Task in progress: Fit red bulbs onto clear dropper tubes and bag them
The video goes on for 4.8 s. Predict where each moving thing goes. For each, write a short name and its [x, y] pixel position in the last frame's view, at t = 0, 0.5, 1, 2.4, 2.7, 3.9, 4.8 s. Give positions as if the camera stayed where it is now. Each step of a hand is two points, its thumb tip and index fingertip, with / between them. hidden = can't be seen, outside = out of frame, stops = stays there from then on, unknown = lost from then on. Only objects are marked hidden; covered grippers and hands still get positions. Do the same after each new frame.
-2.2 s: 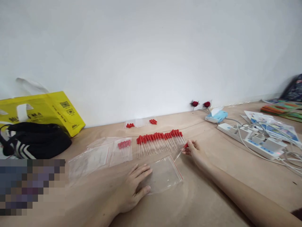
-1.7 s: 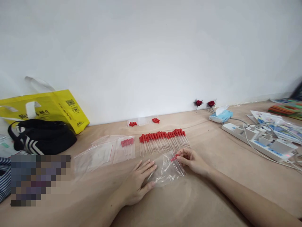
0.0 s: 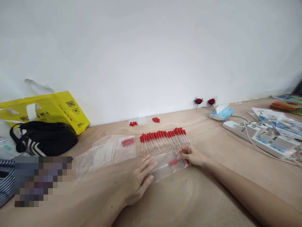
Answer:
clear dropper with red bulb: hidden [169, 138] [173, 136] [168, 172] stops
clear dropper with red bulb: hidden hidden hidden hidden [172, 142] [176, 158] [166, 165]
left hand: [151, 177]/[157, 166] [151, 186]/[159, 170] [153, 183]/[158, 171] [152, 180]/[157, 168] [153, 181]/[157, 169] [154, 183]/[157, 166] [155, 184]/[159, 169]
right hand: [178, 158]/[177, 157] [165, 132]/[166, 132] [174, 124]/[174, 128] [178, 141]/[178, 143] [172, 140]/[171, 140] [182, 150]/[184, 150] [182, 128]/[182, 128]

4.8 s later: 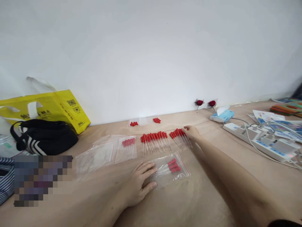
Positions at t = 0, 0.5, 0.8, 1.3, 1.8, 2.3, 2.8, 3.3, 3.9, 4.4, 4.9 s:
clear dropper with red bulb: [188, 137] [190, 136] [188, 147] [174, 159] [166, 164] [166, 164] [166, 164] [166, 164] [166, 164] [165, 166] [164, 166]
clear dropper with red bulb: hidden hidden [187, 138] [187, 138] [187, 138] [185, 137] [186, 137] [187, 149] [175, 159] [164, 163] [163, 165]
left hand: [155, 184]/[160, 170] [155, 184]/[160, 170] [155, 184]/[159, 170] [155, 183]/[157, 164] [155, 183]/[158, 164] [155, 184]/[158, 169] [155, 184]/[158, 169] [155, 183]/[158, 169] [155, 182]/[159, 167] [155, 183]/[159, 168] [155, 174]/[155, 168]
right hand: [183, 129]/[183, 129] [192, 125]/[192, 130] [196, 138]/[196, 143] [180, 152]/[180, 154] [172, 153]/[176, 158] [181, 131]/[182, 130] [184, 124]/[184, 130] [194, 139]/[193, 144] [179, 157]/[180, 155] [176, 159]/[174, 166] [173, 163]/[180, 164]

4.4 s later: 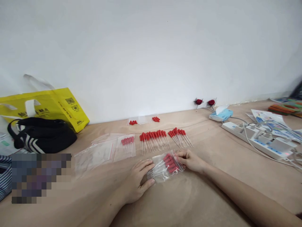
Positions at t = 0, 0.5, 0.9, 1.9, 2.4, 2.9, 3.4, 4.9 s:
clear zip bag: [165, 167] [164, 168] [150, 177] [125, 147] stops
clear zip bag: hidden hidden [92, 160] [93, 156] [137, 154] [160, 169] [161, 168] [164, 165]
clear dropper with red bulb: [166, 169] [165, 169] [152, 173] hidden hidden hidden hidden hidden
clear dropper with red bulb: [168, 173] [167, 172] [155, 174] hidden hidden hidden hidden hidden
clear dropper with red bulb: [165, 166] [164, 167] [150, 171] hidden hidden hidden hidden hidden
clear dropper with red bulb: [163, 164] [163, 164] [148, 169] hidden hidden hidden hidden hidden
clear dropper with red bulb: [162, 161] [161, 163] [145, 168] hidden hidden hidden hidden hidden
clear dropper with red bulb: hidden hidden hidden [187, 136] [187, 136] [187, 136] [187, 136] [179, 149]
left hand: [153, 181]/[157, 166] [153, 172]/[154, 166] [161, 170]/[161, 160] [105, 159]/[100, 153] [141, 176]/[150, 164] [155, 189]/[161, 170] [154, 181]/[161, 170] [155, 181]/[160, 163]
right hand: [174, 157]/[172, 164] [171, 161]/[178, 162] [158, 157]/[160, 155] [175, 159]/[175, 159] [175, 155]/[176, 157] [174, 165]/[176, 167] [184, 193]/[171, 177] [179, 144]/[181, 139]

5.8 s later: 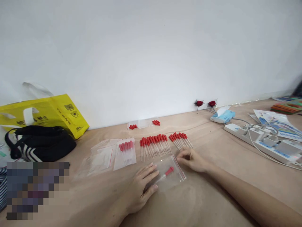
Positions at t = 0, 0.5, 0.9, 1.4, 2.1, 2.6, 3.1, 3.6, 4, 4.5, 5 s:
clear dropper with red bulb: [187, 141] [188, 140] [190, 140] [189, 151] [190, 150] [172, 164] [165, 175] stops
clear dropper with red bulb: hidden hidden hidden [186, 141] [186, 141] [186, 141] [186, 141] [185, 141] [190, 146] [173, 161] [164, 172]
left hand: [156, 187]/[161, 174] [154, 187]/[159, 178] [154, 187]/[159, 177] [154, 188]/[160, 175] [154, 190]/[158, 172] [153, 190]/[157, 168] [154, 190]/[158, 173] [155, 191]/[160, 176] [155, 190]/[160, 175] [153, 190]/[157, 169] [154, 190]/[159, 174]
right hand: [177, 158]/[178, 163] [184, 135]/[185, 137] [188, 133]/[188, 135] [194, 141]/[193, 142] [195, 142]/[196, 142] [178, 160]/[178, 159] [175, 158]/[179, 163] [180, 135]/[183, 135] [194, 135]/[193, 136] [181, 155]/[181, 153] [170, 166]/[172, 171]

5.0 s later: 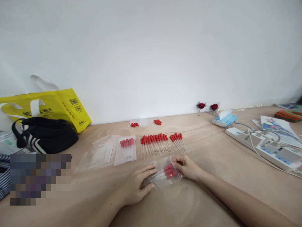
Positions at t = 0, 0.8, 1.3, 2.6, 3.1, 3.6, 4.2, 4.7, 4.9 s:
clear dropper with red bulb: [183, 141] [183, 141] [189, 153] [163, 168] stops
clear dropper with red bulb: hidden hidden [181, 142] [181, 142] [181, 142] [186, 149] [168, 162] [162, 166] [162, 166]
right hand: [169, 165]/[171, 170] [181, 132]/[182, 133] [195, 144]/[195, 144] [173, 155]/[173, 158] [177, 134]/[179, 136] [193, 141]/[193, 142] [172, 158]/[173, 157] [169, 157]/[175, 168] [174, 162]/[179, 168]

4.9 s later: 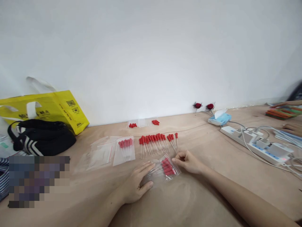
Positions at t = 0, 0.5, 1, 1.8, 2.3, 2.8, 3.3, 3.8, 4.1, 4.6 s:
clear zip bag: [162, 170] [160, 171] [158, 173] [124, 151] stops
clear zip bag: hidden hidden [93, 157] [93, 157] [94, 156] [122, 164] [156, 180] [165, 172] stops
clear dropper with red bulb: [177, 141] [177, 141] [177, 141] [177, 141] [177, 141] [177, 141] [179, 138] [189, 147] [185, 150] [181, 154]
left hand: [151, 183]/[156, 165] [151, 183]/[154, 166] [153, 169]/[151, 158] [125, 143]/[117, 140] [102, 157]/[99, 155] [123, 165]/[125, 155] [152, 208]/[161, 183] [158, 185]/[161, 167] stops
right hand: [171, 160]/[177, 166] [173, 177]/[178, 177] [170, 170]/[174, 168] [169, 162]/[167, 158] [176, 152]/[175, 153] [178, 137]/[181, 138] [178, 135]/[179, 139] [190, 141]/[191, 137] [186, 145]/[186, 139] [183, 152]/[183, 149]

